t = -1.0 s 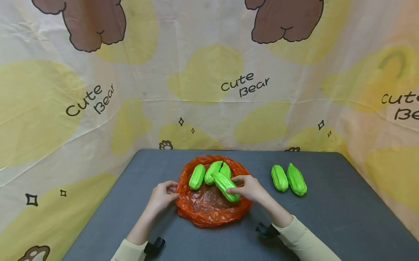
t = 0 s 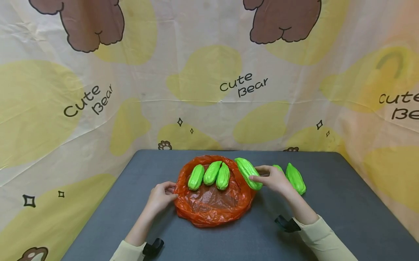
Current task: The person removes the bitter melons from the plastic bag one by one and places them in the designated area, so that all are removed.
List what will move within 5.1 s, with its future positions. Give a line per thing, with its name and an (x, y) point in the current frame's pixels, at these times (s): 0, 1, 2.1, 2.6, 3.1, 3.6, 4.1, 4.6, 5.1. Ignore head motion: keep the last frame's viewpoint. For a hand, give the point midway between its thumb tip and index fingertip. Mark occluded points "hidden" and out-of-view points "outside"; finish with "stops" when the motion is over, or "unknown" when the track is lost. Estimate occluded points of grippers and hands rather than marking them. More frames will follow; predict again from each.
green bitter melon: (249, 174) (275, 170) (303, 170) (311, 173) (315, 175) (315, 179) (314, 181) stops
right hand: (250, 173) (276, 170) (306, 171) (315, 173) (319, 175) (318, 178) (316, 180) stops

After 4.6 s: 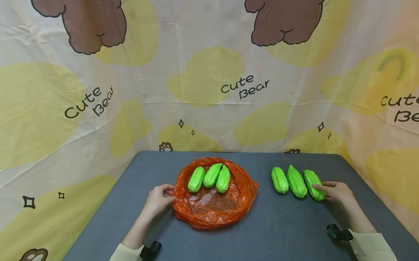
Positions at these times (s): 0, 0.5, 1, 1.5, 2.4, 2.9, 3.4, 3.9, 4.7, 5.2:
right hand: (317, 184) (317, 184) (320, 184) (324, 177) (291, 164) (268, 162) (249, 164) (234, 165) (226, 168) (224, 171)

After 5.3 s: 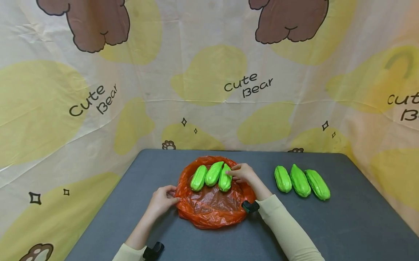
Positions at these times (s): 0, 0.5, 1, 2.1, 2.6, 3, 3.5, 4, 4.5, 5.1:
green bitter melon: (225, 178) (225, 178) (226, 179) (228, 175) (231, 173) (234, 173) (239, 174) (245, 175) (254, 179) (261, 182)
right hand: (227, 171) (224, 173) (225, 174) (228, 171) (229, 169) (232, 168) (238, 168) (244, 170) (253, 173) (260, 177)

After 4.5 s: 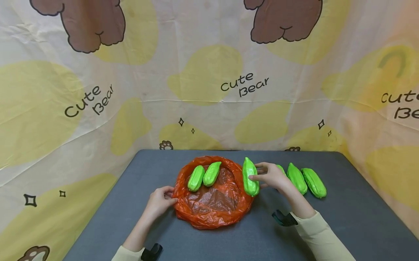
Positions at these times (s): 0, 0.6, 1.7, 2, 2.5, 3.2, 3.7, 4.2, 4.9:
green bitter melon: (251, 178) (257, 180) (265, 190) (268, 193) (272, 198) (280, 204) (282, 207) stops
right hand: (250, 172) (257, 176) (270, 185) (272, 188) (277, 193) (284, 198) (286, 202) stops

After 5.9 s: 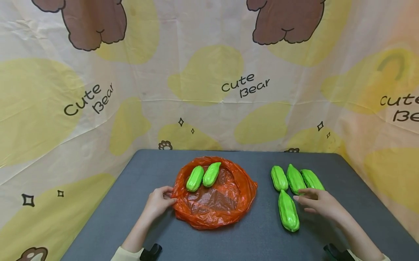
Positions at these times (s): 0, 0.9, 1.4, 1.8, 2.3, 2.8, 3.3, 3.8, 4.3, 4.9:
right hand: (294, 195) (272, 176) (257, 171) (246, 167) (236, 166) (227, 168) (218, 168) (214, 170) (213, 169) (210, 171)

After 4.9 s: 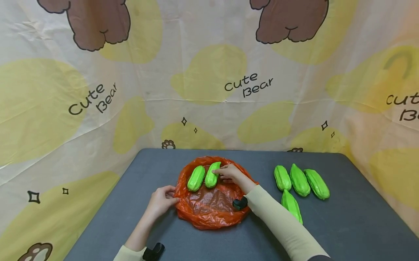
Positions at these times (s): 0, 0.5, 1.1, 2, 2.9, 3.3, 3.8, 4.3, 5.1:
green bitter melon: (212, 175) (211, 176) (211, 177) (212, 177) (211, 175) (213, 175) (216, 176) (221, 177) (238, 175)
right hand: (213, 171) (212, 170) (212, 172) (211, 171) (210, 169) (211, 169) (214, 169) (219, 170) (237, 168)

